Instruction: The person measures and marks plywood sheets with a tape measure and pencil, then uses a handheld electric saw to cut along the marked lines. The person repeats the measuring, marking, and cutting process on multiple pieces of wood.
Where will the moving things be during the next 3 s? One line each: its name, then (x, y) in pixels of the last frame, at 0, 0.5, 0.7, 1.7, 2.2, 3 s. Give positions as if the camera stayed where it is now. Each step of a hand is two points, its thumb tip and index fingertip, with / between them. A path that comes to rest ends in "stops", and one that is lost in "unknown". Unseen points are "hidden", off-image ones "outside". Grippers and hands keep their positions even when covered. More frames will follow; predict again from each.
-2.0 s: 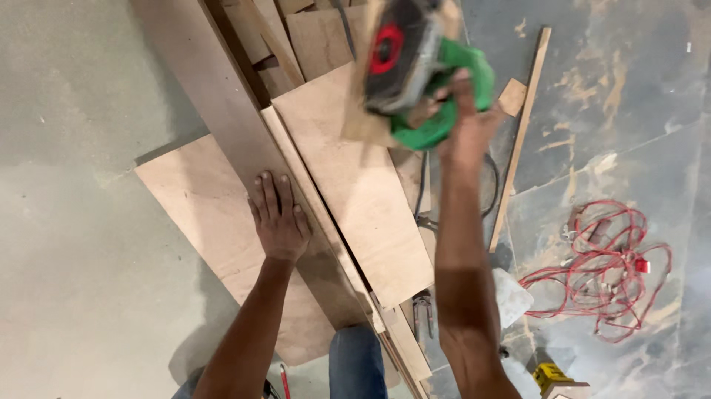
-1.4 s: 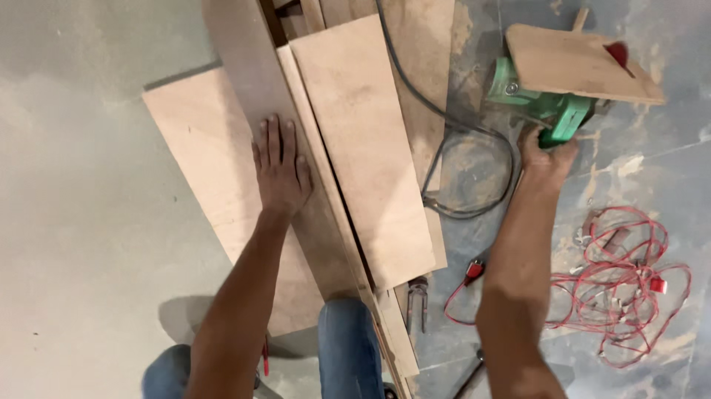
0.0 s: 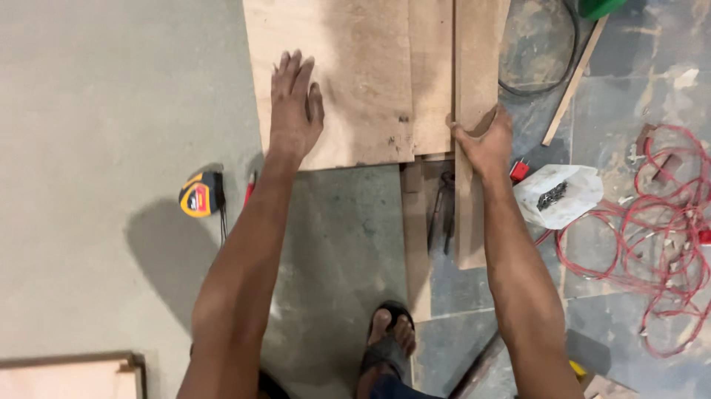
long brown straightedge plank: (480, 105) (500, 55) stops
plywood sheet with flexed-arm logo: (339, 61) (344, 36) (371, 9) (352, 35) (353, 38) (356, 23)
left hand: (314, 89)/(311, 62) (297, 135)/(269, 115) (333, 108)/(322, 121) (343, 118)/(337, 102) (326, 121)/(342, 151) (371, 132)/(334, 96)
right hand: (454, 126)/(496, 105) (418, 127)/(420, 133) (438, 97)/(454, 101) (367, 145)/(394, 126) (365, 144)/(386, 127) (363, 124)/(364, 123)

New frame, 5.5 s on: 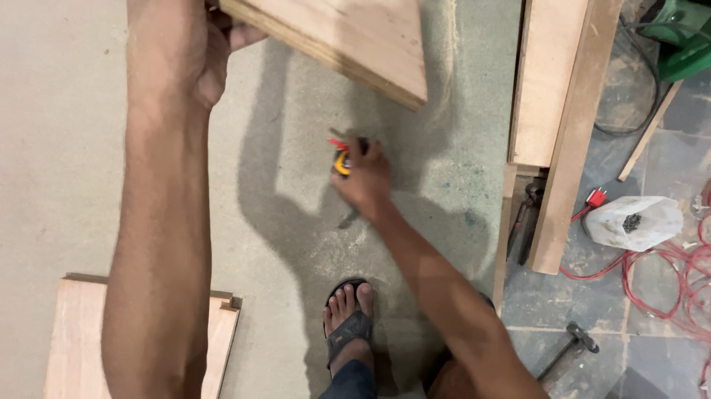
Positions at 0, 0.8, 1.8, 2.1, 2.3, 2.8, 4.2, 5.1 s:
plywood sheet with flexed-arm logo: (350, 28) (254, 90) (237, 32) (292, 52) (292, 52) (324, 68) (306, 63) (314, 93)
yellow and black tape measure: (345, 161) (448, 147) (429, 131) (423, 128) (424, 127) (409, 134) (373, 155) (357, 160)
red pencil: (339, 144) (471, 129) (451, 113) (446, 106) (448, 106) (430, 110) (369, 144) (360, 159)
left hand: outside outside/(39, 93) (142, 117)/(86, 56) (180, 129)/(155, 93) (183, 119)/(164, 93) (192, 107)/(171, 103) (166, 110)/(189, 102) (173, 104)/(138, 99)
right hand: (335, 175)/(353, 136) (450, 134)/(461, 127) (445, 118)/(428, 113) (440, 115)/(424, 110) (440, 115)/(423, 109) (422, 116)/(408, 114) (358, 162)/(380, 133) (345, 171)/(359, 144)

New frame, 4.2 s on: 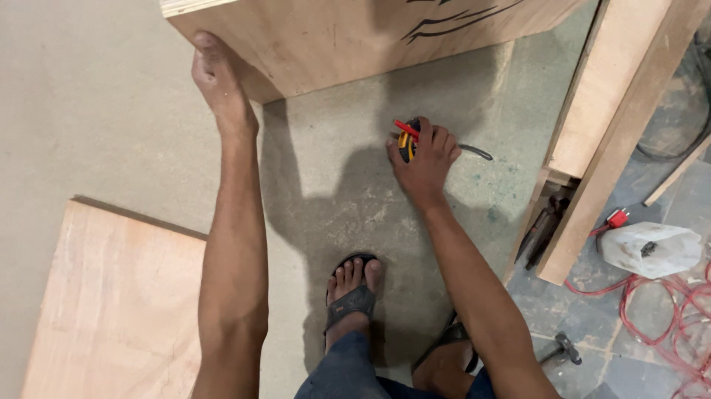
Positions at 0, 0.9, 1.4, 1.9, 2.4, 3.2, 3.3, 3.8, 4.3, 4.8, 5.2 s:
plywood sheet with flexed-arm logo: (372, 28) (369, 63) stops
yellow and black tape measure: (410, 142) (408, 151) (386, 158) (481, 126) (440, 135) (340, 211) (334, 228) (319, 183) (310, 190) stops
red pencil: (408, 130) (409, 149) (384, 136) (497, 97) (461, 109) (382, 89) (415, 32) (353, 99) stops
left hand: (208, 44)/(229, 39) (213, 38)/(172, 22) (359, 147)/(363, 149) (206, 112)/(204, 120) (262, 128)/(239, 108) (342, 191)/(342, 194) (339, 206)/(344, 211) (311, 148)/(316, 155) (303, 156)/(311, 165) stops
right hand: (390, 144)/(420, 119) (389, 157)/(411, 131) (381, 159)/(393, 147) (473, 124)/(501, 109) (434, 132)/(446, 126) (369, 109)/(373, 111) (387, 56)/(389, 61) (359, 106)/(365, 81) (361, 110)/(367, 80) stops

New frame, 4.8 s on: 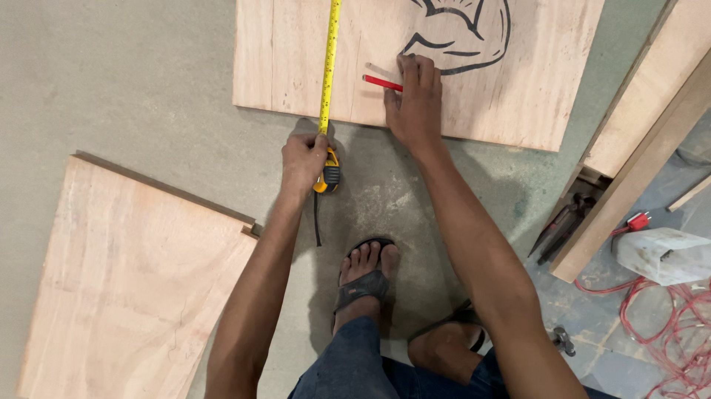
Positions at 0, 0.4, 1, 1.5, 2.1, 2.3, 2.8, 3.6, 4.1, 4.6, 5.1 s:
yellow and black tape measure: (328, 172) (327, 172) (356, 153) (373, 138) (375, 146) (363, 157) (329, 128) (327, 168) (406, 137) (433, 122) (431, 119)
red pencil: (384, 83) (383, 83) (371, 113) (384, 124) (382, 131) (369, 140) (343, 88) (340, 133) (407, 122) (436, 102) (436, 103)
left hand: (323, 136)/(330, 146) (322, 135)/(329, 147) (336, 113)/(359, 121) (350, 106)/(371, 109) (356, 115)/(362, 115) (328, 46)/(334, 59) (344, 45)/(332, 58) (339, 80)/(323, 87) (320, 76)/(325, 90) (309, 94)/(323, 110) (307, 94)/(319, 115)
right hand: (390, 92)/(402, 57) (388, 94)/(401, 59) (355, 129)/(363, 111) (367, 135)/(370, 127) (372, 141)/(379, 136) (363, 153)/(360, 138) (340, 109)/(326, 104) (336, 151)/(331, 142) (400, 135)/(408, 125) (422, 124)/(438, 110) (421, 120)/(438, 116)

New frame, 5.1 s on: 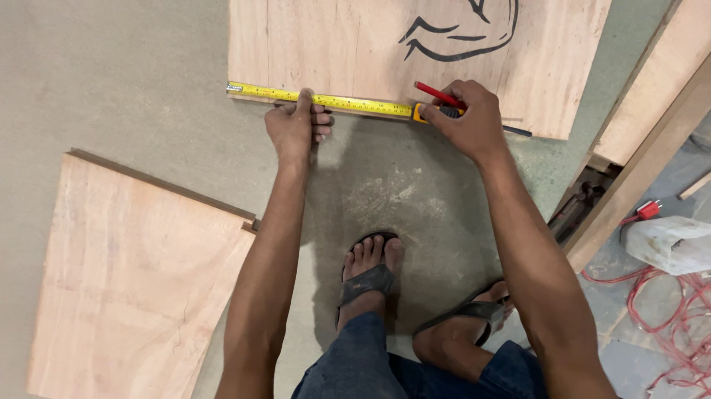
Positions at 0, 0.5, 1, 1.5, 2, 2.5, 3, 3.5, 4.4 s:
plywood sheet with flexed-arm logo: (413, 39) (413, 39) (413, 39) (413, 39) (413, 39) (394, 38) outside outside outside
yellow and black tape measure: (434, 112) (524, 119) (605, 120) (576, 137) (578, 136) (581, 150) outside outside hidden
red pencil: (439, 94) (537, 96) (630, 96) (603, 111) (603, 131) (622, 134) outside outside hidden
left hand: (306, 88)/(319, 109) (236, 87)/(239, 92) (218, 83)/(217, 96) (206, 77)/(208, 94) (335, 97)/(330, 83) (232, 83)/(222, 74) (200, 55)/(191, 51) (192, 72)/(202, 75) outside
right hand: (424, 113)/(442, 108) (519, 115)/(539, 106) (596, 115)/(616, 119) (574, 131)/(589, 131) (574, 138)/(574, 131) (612, 144)/(592, 129) outside outside unknown

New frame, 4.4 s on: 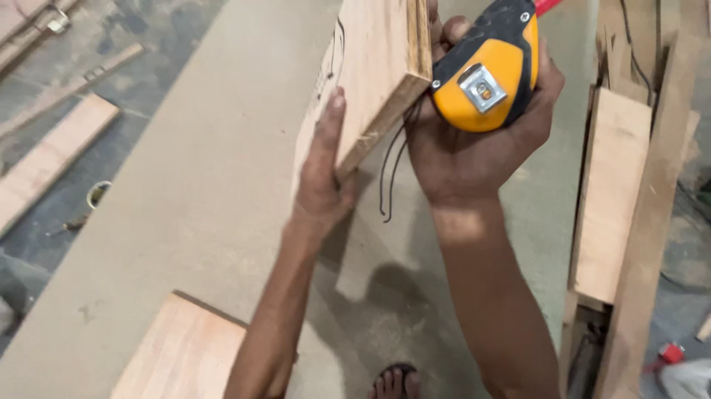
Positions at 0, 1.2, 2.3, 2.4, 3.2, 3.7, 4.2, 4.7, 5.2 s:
plywood sheet with flexed-arm logo: (361, 72) (306, 112) (408, 180) stops
yellow and black tape measure: (487, 72) (471, 178) (399, 235) (390, 240) (571, 264) (571, 255) (553, 239) (535, 227) (537, 226)
red pencil: (545, 6) (489, 135) (401, 221) (387, 225) (590, 242) (596, 246) (591, 230) (455, 215) (452, 218)
left hand: (354, 154)/(336, 102) (345, 159)/(320, 129) (370, 228)/(376, 238) (370, 235)/(376, 240) (268, 204)/(267, 210) (286, 212)/(281, 217) (296, 208)/(288, 217) (291, 203)/(282, 214) (292, 203)/(283, 213)
right hand: (558, 49)/(484, 37) (500, 157)/(462, 155) (391, 229)/(401, 228) (381, 235)/(393, 232) (562, 259)/(597, 254) (567, 255)/(593, 253) (580, 253)/(596, 244) (444, 229)/(450, 210) (437, 211)/(433, 206)

